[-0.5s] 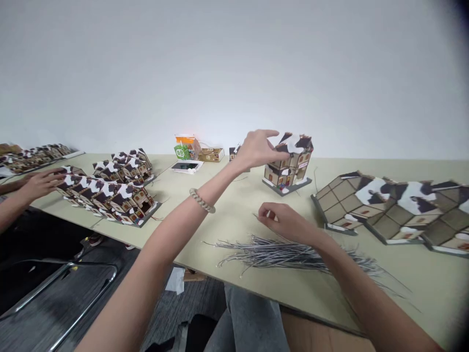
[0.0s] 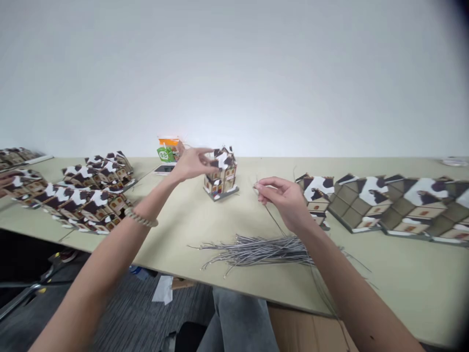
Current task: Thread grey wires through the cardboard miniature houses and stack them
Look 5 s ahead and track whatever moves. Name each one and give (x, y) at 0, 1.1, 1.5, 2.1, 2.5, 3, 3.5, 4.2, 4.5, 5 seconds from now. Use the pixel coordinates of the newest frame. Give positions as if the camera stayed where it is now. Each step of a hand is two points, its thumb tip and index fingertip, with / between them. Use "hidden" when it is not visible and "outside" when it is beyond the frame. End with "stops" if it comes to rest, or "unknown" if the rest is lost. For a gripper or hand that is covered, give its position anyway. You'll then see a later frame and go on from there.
cardboard miniature house with snowy roof: (221, 175) (230, 183) (230, 183) (241, 195) (247, 203) stops
single thin grey wire: (281, 231) (283, 175) (270, 190) (287, 190) (286, 199) (286, 200) (285, 208) (279, 213) stops
left hand: (219, 170)/(215, 151) (251, 201)/(254, 211) (243, 200)/(242, 205) (234, 195)/(229, 183) (241, 202)/(235, 191) stops
right hand: (255, 186)/(257, 187) (300, 162)/(301, 166) (245, 196)/(244, 200) (250, 188)/(253, 189) (252, 190)/(250, 190) (251, 189)/(250, 191) (253, 191)/(249, 194) (249, 194)/(244, 199) (241, 196)/(242, 199) (241, 197)/(242, 200)

